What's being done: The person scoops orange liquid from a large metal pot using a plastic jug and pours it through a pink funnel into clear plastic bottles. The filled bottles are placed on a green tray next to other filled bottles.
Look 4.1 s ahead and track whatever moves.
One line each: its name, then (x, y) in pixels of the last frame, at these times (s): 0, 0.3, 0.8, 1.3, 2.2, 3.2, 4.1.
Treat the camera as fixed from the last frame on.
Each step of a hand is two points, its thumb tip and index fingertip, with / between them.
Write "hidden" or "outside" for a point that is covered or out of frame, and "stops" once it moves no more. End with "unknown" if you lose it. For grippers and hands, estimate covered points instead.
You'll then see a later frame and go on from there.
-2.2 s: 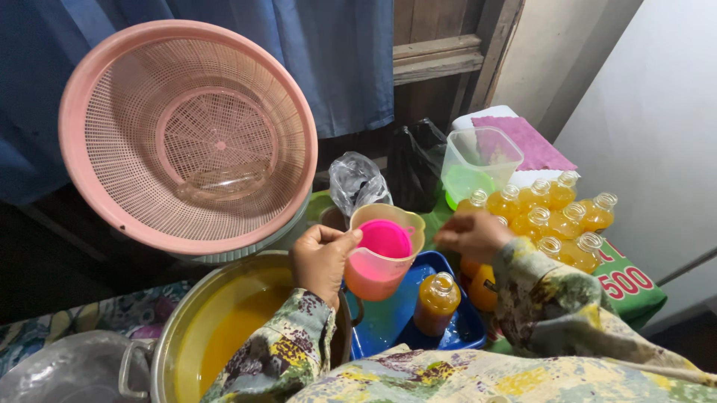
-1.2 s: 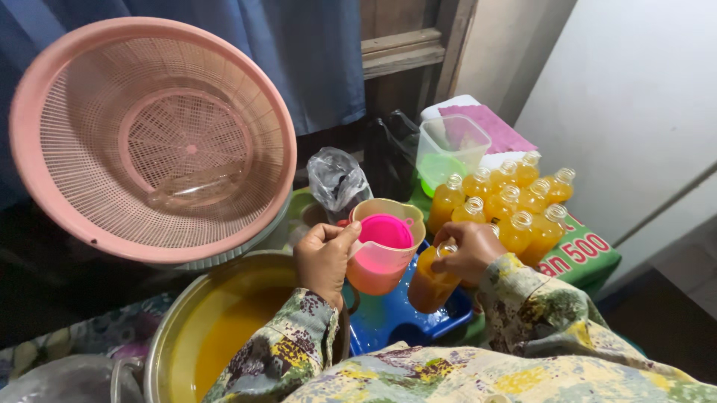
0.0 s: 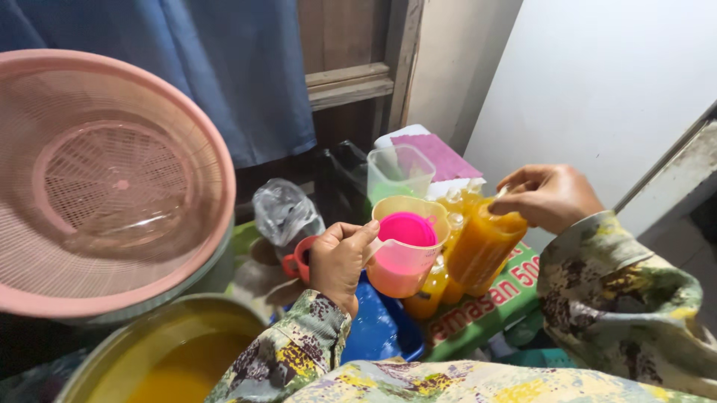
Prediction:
translucent plastic measuring jug: (406, 249) (459, 224) (482, 216) (478, 220) (403, 248) (320, 344) (347, 339)
pink funnel: (406, 234) (458, 210) (482, 204) (476, 212) (400, 240) (332, 324) (348, 329)
plastic bottle full of orange drink: (484, 246) (560, 203) (555, 225) (530, 247) hidden (485, 260) (485, 260)
left hand: (374, 224)/(369, 234) (427, 201)/(422, 213) (451, 197)/(446, 208) (444, 202)/(441, 215) (368, 235)/(366, 245) (271, 339)/(271, 337) (256, 349)/(257, 352)
right hand: (496, 205)/(501, 193) (571, 170)/(582, 158) (563, 202)/(569, 189) (538, 233)/(538, 219) (442, 183)/(443, 179) (352, 306)/(348, 300) (345, 310)/(330, 299)

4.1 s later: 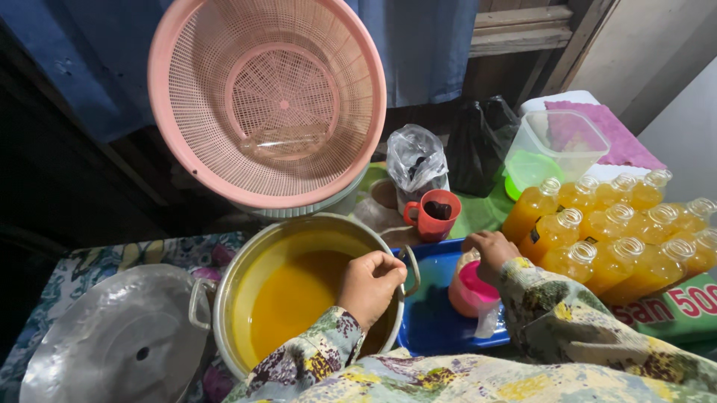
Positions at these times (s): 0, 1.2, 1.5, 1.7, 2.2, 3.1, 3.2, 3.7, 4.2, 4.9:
left hand: (404, 270)/(404, 273) (292, 247)/(254, 207) (299, 277)/(270, 237) (308, 298)/(272, 263) (292, 373)/(228, 357) outside outside outside outside outside
right hand: (479, 263)/(465, 248) (314, 245)/(293, 207) (313, 261)/(302, 239) (317, 289)/(295, 248) (301, 355)/(260, 307) outside/(164, 387) outside outside outside outside

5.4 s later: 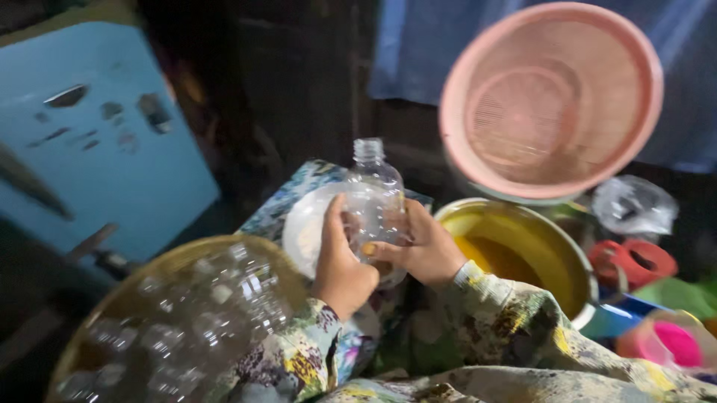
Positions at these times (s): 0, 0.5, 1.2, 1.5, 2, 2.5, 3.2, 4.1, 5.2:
translucent plastic measuring jug: (661, 345) (659, 353) (658, 360) (693, 374) outside outside outside (676, 383) outside
pink funnel: (674, 344) (674, 344) (674, 344) (674, 344) (706, 381) outside (715, 301) (695, 301) (695, 301)
clear plastic bottle: (374, 210) (606, 263) (659, 316) (657, 339) (633, 349) (627, 345) (628, 343) (646, 341) (642, 341)
left hand: (383, 261)/(345, 197) (610, 291)/(564, 218) (653, 347)/(626, 283) (651, 373)/(620, 309) (622, 373)/(604, 316) (622, 373)/(602, 315) (619, 370)/(592, 305) (620, 342)/(609, 292) outside
right hand: (372, 249)/(378, 205) (593, 308)/(578, 243) (646, 369)/(664, 384) (680, 387)/(694, 395) (683, 383)/(676, 355) (715, 363)/(705, 354) (710, 302)/(703, 300) (682, 394)/(709, 396) outside

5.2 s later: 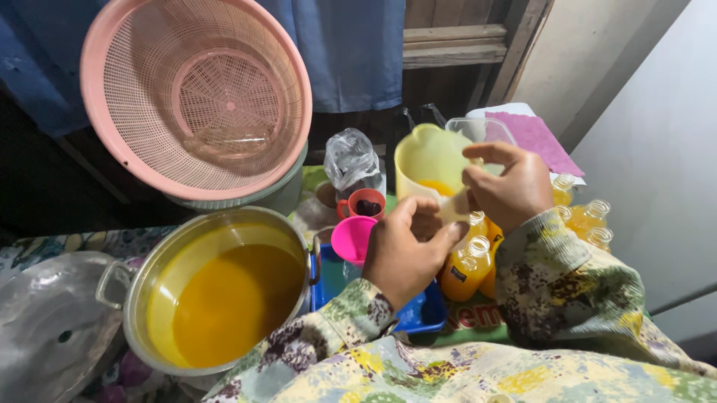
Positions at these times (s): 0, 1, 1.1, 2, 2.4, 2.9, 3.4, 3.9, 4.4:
translucent plastic measuring jug: (437, 170) (303, 203) (305, 208) (297, 230) (302, 226) (306, 226) (311, 225) stops
pink funnel: (355, 241) (362, 240) (364, 241) (370, 243) stops
left hand: (457, 226)/(440, 214) (261, 194)/(266, 200) (264, 194)/(267, 203) (296, 200)/(283, 209) (307, 191)/(294, 198) (320, 189)/(309, 192) (325, 191)/(315, 191) stops
right hand: (469, 172)/(465, 155) (399, 233)/(407, 231) (399, 236)/(405, 238) (404, 241)/(401, 240) (409, 241)/(405, 238) stops

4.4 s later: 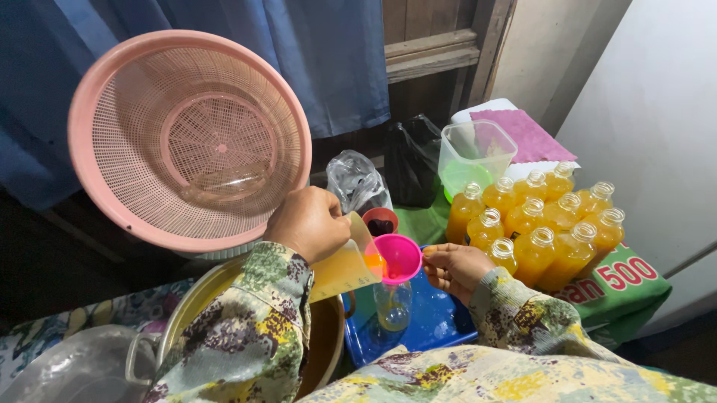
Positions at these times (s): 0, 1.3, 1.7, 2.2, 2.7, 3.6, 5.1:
translucent plastic measuring jug: (343, 260) (350, 262) (351, 262) (352, 261) (356, 263) (361, 263) (364, 263)
left hand: (341, 221)/(336, 221) (346, 224)/(345, 223) (346, 226)/(346, 225) (352, 226)/(349, 225) (362, 226)/(353, 224) (368, 225)/(362, 222) (385, 236)/(376, 226)

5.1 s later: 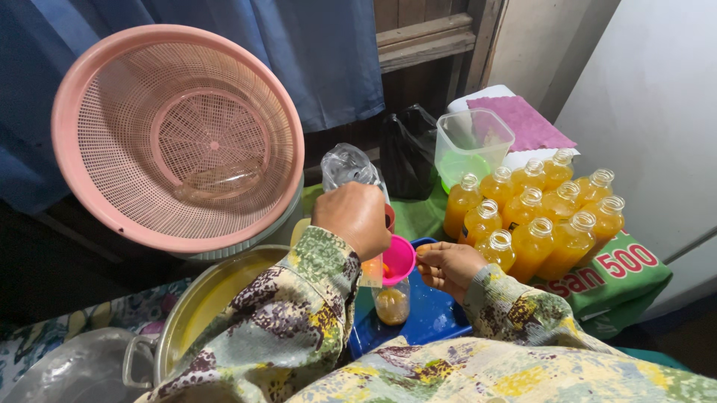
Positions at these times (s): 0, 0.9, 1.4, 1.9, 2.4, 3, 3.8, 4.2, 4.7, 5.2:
translucent plastic measuring jug: (358, 260) (321, 229) (357, 258) (301, 258) (268, 298) (219, 298) (233, 322) (236, 331) (252, 332) (262, 330)
left hand: (379, 231)/(370, 222) (388, 227)/(386, 224) (363, 214)/(354, 218) (277, 232)/(271, 244) (249, 296)/(250, 307) (203, 306)/(204, 317) (245, 339)/(229, 332) (255, 349)/(247, 338) (271, 359)/(274, 341) (281, 363)/(284, 342)
right hand: (422, 254)/(420, 253) (421, 255)/(420, 253) (421, 257)/(421, 255) (407, 231)/(405, 221) (333, 299)/(324, 221) (253, 283)/(259, 205) (267, 287)/(277, 235) (293, 300)/(306, 247) (320, 316)/(330, 268) (325, 319)/(335, 272)

